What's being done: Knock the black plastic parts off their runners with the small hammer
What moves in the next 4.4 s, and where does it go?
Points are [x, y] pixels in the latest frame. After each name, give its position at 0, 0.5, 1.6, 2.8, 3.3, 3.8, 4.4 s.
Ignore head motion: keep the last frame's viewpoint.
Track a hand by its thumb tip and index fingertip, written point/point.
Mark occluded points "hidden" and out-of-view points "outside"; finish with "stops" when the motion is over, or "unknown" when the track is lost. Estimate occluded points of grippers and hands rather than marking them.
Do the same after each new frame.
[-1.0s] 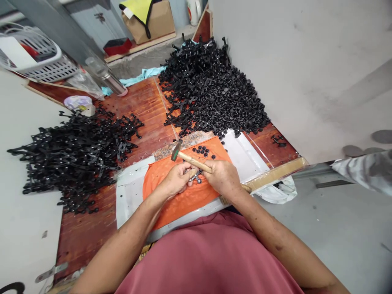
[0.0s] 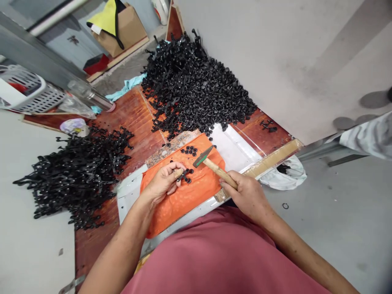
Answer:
small hammer with wooden handle: [219, 171] [219, 171] [218, 177] [213, 180] [217, 181] [214, 182] [214, 182]
black plastic runner piece: [184, 174] [185, 174] [185, 176] [185, 178] [175, 184] [171, 174] [174, 157]
left hand: [186, 169]/[184, 171] [187, 169]/[184, 171] [189, 169]/[186, 171] [186, 168]/[187, 168] [174, 175]/[177, 155] [172, 166]/[172, 172] [172, 151]/[169, 161]
right hand: [223, 183]/[230, 190] [223, 182]/[229, 189] [223, 186]/[225, 189] [224, 186]/[214, 171] [225, 189]/[216, 175] stops

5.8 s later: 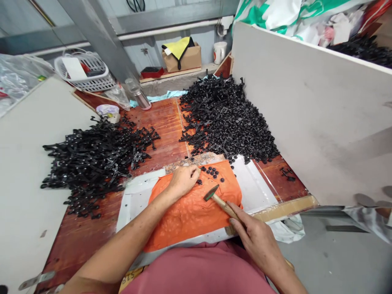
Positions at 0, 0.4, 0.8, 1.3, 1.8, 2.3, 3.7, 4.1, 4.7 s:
small hammer with wooden handle: [228, 209] [228, 178] [223, 180] [248, 181] [253, 191] [256, 193] stops
black plastic runner piece: [198, 175] [199, 175] [199, 177] [160, 156] hidden hidden hidden hidden hidden
black plastic runner piece: hidden hidden hidden hidden hidden [200, 133] [192, 178] [199, 175] [201, 175]
left hand: [196, 171]/[196, 179] [198, 169]/[197, 179] [198, 170]/[197, 178] [160, 154]/[159, 159] [179, 141]/[182, 143] [196, 137]/[200, 133] [197, 167]/[193, 178] [200, 170]/[192, 178] [202, 171]/[194, 179]
right hand: [236, 218]/[227, 201] [232, 187]/[226, 170] [229, 187]/[223, 171] [252, 190]/[249, 176] [256, 198]/[253, 187] [256, 199]/[254, 188] [256, 199]/[254, 189] stops

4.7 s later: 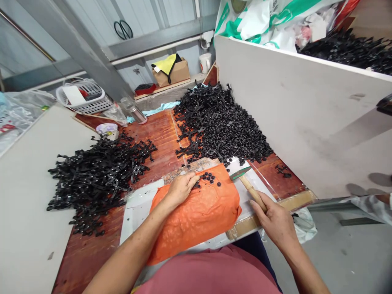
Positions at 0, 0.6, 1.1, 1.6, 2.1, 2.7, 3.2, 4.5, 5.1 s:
small hammer with wooden handle: [254, 194] [255, 195] [235, 190] [226, 183] [222, 186] [245, 189] [244, 192] [243, 193] [228, 177]
black plastic runner piece: [197, 181] [198, 183] [198, 182] [199, 182] [198, 183] [199, 171] stops
left hand: [198, 177]/[191, 185] [198, 178]/[191, 186] [198, 178]/[193, 188] [198, 178]/[195, 187] [197, 177]/[194, 186] [202, 169]/[198, 163] [203, 169]/[203, 165] [203, 171]/[203, 168] [203, 171]/[203, 168]
right hand: [252, 201]/[251, 192] [252, 201]/[251, 191] [241, 198]/[235, 183] [229, 192]/[224, 176] [230, 192]/[223, 177] [247, 197]/[243, 185] [247, 199]/[243, 188] [246, 199]/[243, 188] [230, 187]/[225, 171]

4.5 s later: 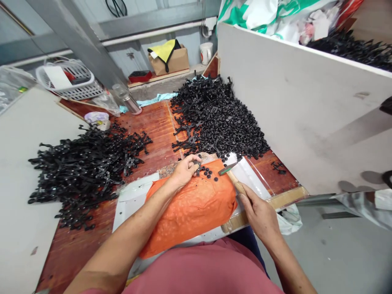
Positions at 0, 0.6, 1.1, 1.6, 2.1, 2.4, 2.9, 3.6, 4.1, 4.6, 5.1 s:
small hammer with wooden handle: [239, 188] [226, 172] [222, 175] [214, 173] [212, 185] [241, 183] [244, 187] [242, 189] [238, 190] [236, 190] [231, 178]
black plastic runner piece: [199, 168] [199, 166] [198, 166] [202, 179] [202, 203] [195, 190] [200, 178] stops
left hand: [201, 166]/[201, 162] [200, 165]/[200, 163] [200, 164]/[199, 163] [203, 178]/[201, 176] [202, 195]/[209, 186] [199, 181]/[205, 178] [198, 167]/[199, 172] [199, 167]/[199, 170] [197, 164]/[200, 168] stops
right hand: [242, 194]/[239, 183] [228, 182]/[223, 166] [228, 182]/[223, 167] [210, 181]/[210, 180] [209, 194]/[206, 193] [232, 190]/[231, 189] [239, 196]/[237, 194] [239, 196]/[238, 198] [238, 197]/[232, 189] [238, 196]/[232, 186] [233, 190]/[228, 173]

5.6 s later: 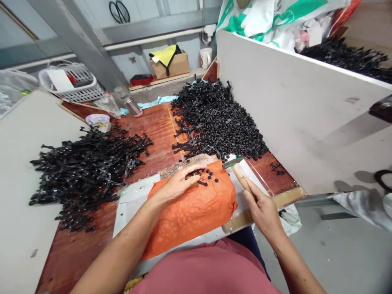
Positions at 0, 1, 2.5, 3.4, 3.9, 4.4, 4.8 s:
small hammer with wooden handle: [244, 183] [241, 186] [228, 164] [212, 189] [232, 188] [231, 178] [217, 195]
black plastic runner piece: hidden hidden hidden [175, 142] [167, 150] [206, 200] [200, 209]
left hand: [200, 174]/[206, 167] [202, 175]/[204, 168] [123, 150]/[108, 135] [173, 148]/[176, 139] [170, 153]/[173, 150] [209, 207]/[209, 209] [198, 213]/[203, 200]
right hand: [245, 191]/[243, 176] [243, 194]/[241, 180] [228, 166]/[227, 168] [215, 192]/[208, 190] [225, 197]/[224, 189] [220, 190]/[218, 184] [211, 204]/[214, 205]

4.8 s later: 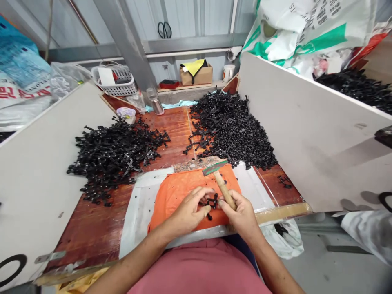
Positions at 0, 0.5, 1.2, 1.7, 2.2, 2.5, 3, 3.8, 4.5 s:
small hammer with wooden handle: [226, 194] [229, 201] [239, 219] [239, 220] [240, 219] [242, 205] [232, 203] [248, 201] [247, 202]
black plastic runner piece: [209, 203] [211, 202] [203, 201] [204, 201] [204, 201] [205, 200] [204, 201] [213, 172] [213, 172]
left hand: [207, 207]/[213, 196] [211, 196]/[213, 198] [205, 190]/[200, 200] [207, 189]/[204, 199] [208, 192]/[203, 199] [209, 191]/[203, 197] [208, 191]/[202, 198] [210, 167]/[204, 172] [211, 168]/[205, 173]
right hand: [220, 200]/[222, 202] [215, 209]/[220, 212] [244, 230]/[237, 213] [243, 230]/[237, 214] [244, 229]/[238, 213] [246, 218]/[242, 199] [238, 214]/[233, 197] [250, 211]/[248, 197] [250, 211]/[247, 197]

